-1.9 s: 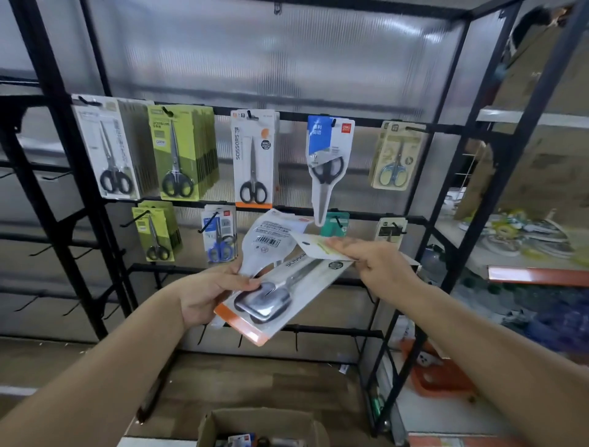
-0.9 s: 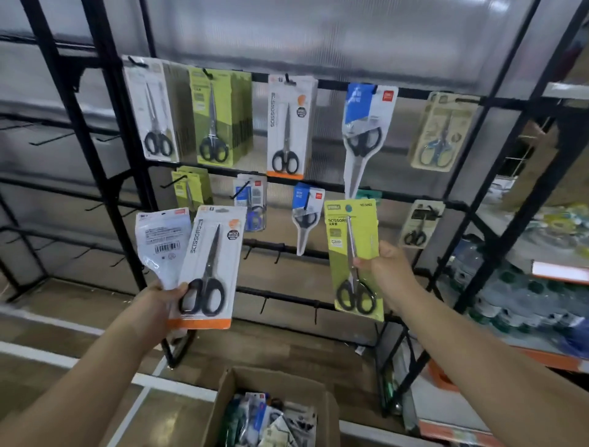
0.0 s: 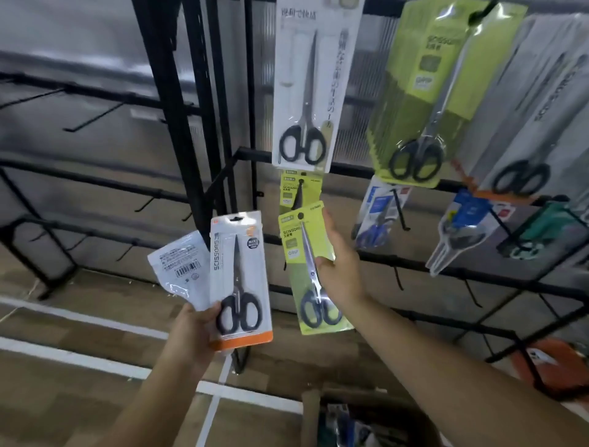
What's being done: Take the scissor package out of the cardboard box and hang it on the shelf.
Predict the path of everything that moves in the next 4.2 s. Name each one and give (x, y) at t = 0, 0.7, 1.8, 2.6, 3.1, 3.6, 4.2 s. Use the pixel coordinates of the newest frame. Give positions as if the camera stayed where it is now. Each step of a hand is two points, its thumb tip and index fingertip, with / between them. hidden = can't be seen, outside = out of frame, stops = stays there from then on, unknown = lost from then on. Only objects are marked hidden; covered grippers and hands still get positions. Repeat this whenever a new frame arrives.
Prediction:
green scissors pack: (314, 269) (302, 272) (298, 209) stops
white and orange scissors pack: (239, 280) (243, 276) (248, 275) (454, 304) (554, 248) outside outside
blue and white tapered scissors pack: (184, 269) (181, 263) (181, 259) (345, 263) (449, 216) outside (570, 283)
left hand: (224, 305)/(230, 286) (226, 294)/(231, 277) (233, 296)/(237, 277) (354, 318)/(357, 309) (457, 281)/(475, 276) outside outside
right hand: (322, 263)/(321, 212) (304, 263)/(310, 225) (255, 281)/(283, 245) (475, 338)/(467, 304) (584, 300)/outside outside outside

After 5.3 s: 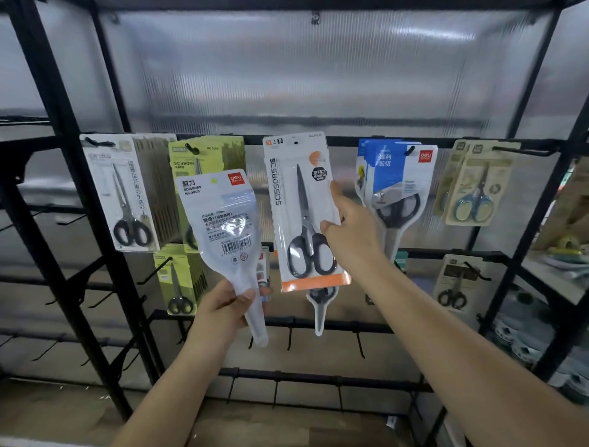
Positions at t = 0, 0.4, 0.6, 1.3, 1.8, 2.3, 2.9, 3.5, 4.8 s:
white and orange scissors pack: (306, 212) (312, 210) (297, 197) stops
blue and white tapered scissors pack: (225, 235) (232, 232) (244, 241) (256, 287) (271, 333) (319, 335) (321, 311) (324, 288) (324, 288)
left hand: (250, 291)/(262, 282) (256, 287)/(266, 276) (262, 298)/(273, 292) (244, 375)/(234, 318) (221, 384)/(227, 343) (263, 332)/(269, 296) (276, 337)/(275, 305) outside/(281, 423) outside
right hand: (327, 218)/(335, 177) (323, 221)/(328, 181) (320, 238)/(314, 210) (259, 296)/(257, 277) (291, 335)/(295, 292) (337, 328)/(344, 288) (331, 315)/(340, 285) (348, 441)/(351, 402) outside

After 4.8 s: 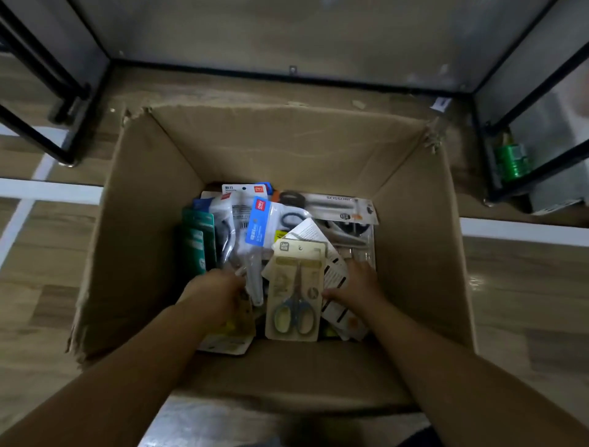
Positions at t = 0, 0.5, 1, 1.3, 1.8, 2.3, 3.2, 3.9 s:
beige pack of purple scissors: (236, 318) (261, 268) hidden hidden hidden hidden hidden hidden
white and orange scissors pack: (318, 272) (339, 237) hidden hidden hidden hidden hidden hidden
left hand: (234, 296)/(245, 285) (227, 268)/(232, 272) unknown
right hand: (320, 292)/(340, 261) (369, 278)/(369, 263) unknown

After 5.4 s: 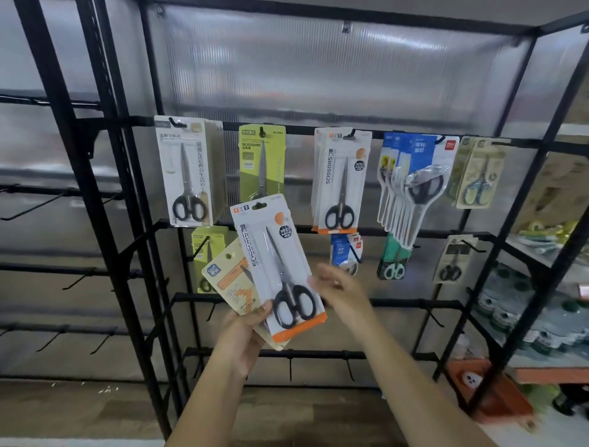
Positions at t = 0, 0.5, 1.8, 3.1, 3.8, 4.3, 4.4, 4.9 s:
beige pack of purple scissors: (239, 288) (263, 280) (258, 272) (461, 243) (525, 188) (493, 178) (487, 173) (487, 173)
white and orange scissors pack: (278, 267) (313, 249) (355, 189) (344, 183) stops
left hand: (279, 307)/(272, 283) (276, 310)/(271, 279) (255, 293)/(253, 270) (394, 252)/(401, 229) (484, 230)/(487, 212) (482, 234)/(483, 216) (468, 247)/(467, 230) (403, 356)/(397, 344)
right hand: (305, 281)/(309, 268) (333, 281)/(330, 272) (367, 213)/(378, 198) (475, 276)/(486, 250) (557, 207)/(570, 188) (523, 210)/(518, 193) (508, 230)/(502, 215) (438, 355)/(423, 343)

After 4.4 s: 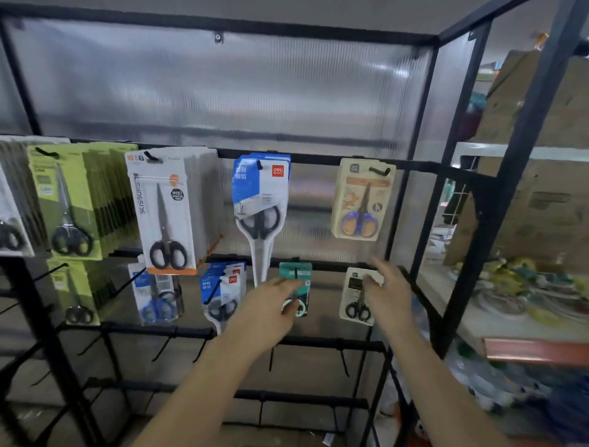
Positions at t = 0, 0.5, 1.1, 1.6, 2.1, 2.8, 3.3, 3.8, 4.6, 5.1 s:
blue-topped scissors pack with yellow sticker: hidden hidden outside outside outside outside outside outside outside (152, 317)
white and orange scissors pack: hidden hidden outside outside outside outside outside outside outside (126, 422)
left hand: (296, 297)/(307, 273) (210, 433)/(222, 411) outside outside outside outside outside outside outside (62, 382)/(93, 372)
right hand: (365, 275)/(366, 254) (267, 431)/(264, 409) outside outside outside outside outside outside outside (129, 385)/(124, 364)

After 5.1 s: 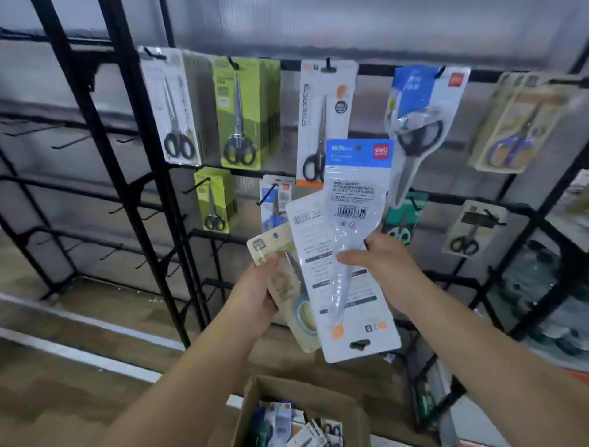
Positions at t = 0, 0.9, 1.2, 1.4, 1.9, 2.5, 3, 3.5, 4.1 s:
beige pack of blue scissors: (287, 286) (297, 192) (309, 218) (329, 227) (390, 267) (316, 164) (263, 165) (219, 206) (233, 206)
blue-topped scissors pack with yellow sticker: (354, 207) (353, 202) (339, 222) (350, 234) (406, 283) (433, 172) (402, 187) (342, 238) (336, 235)
white and orange scissors pack: (341, 281) (336, 254) (347, 283) (353, 296) (375, 323) (336, 225) (300, 220) (260, 263) (271, 263)
left hand: (276, 252)/(288, 250) (313, 208)/(314, 205) (317, 219)/(318, 222) (334, 236)/(329, 237) (369, 277)/(369, 270) (330, 188)/(328, 187) (293, 187)/(291, 185) (251, 228)/(254, 227) (265, 233)/(267, 232)
right hand: (336, 258)/(331, 241) (366, 232)/(354, 193) (365, 258)/(355, 224) (377, 262)/(369, 237) (407, 280)/(417, 233) (435, 168)/(465, 120) (404, 181)/(419, 136) (345, 232)/(354, 203) (339, 238)/(345, 209)

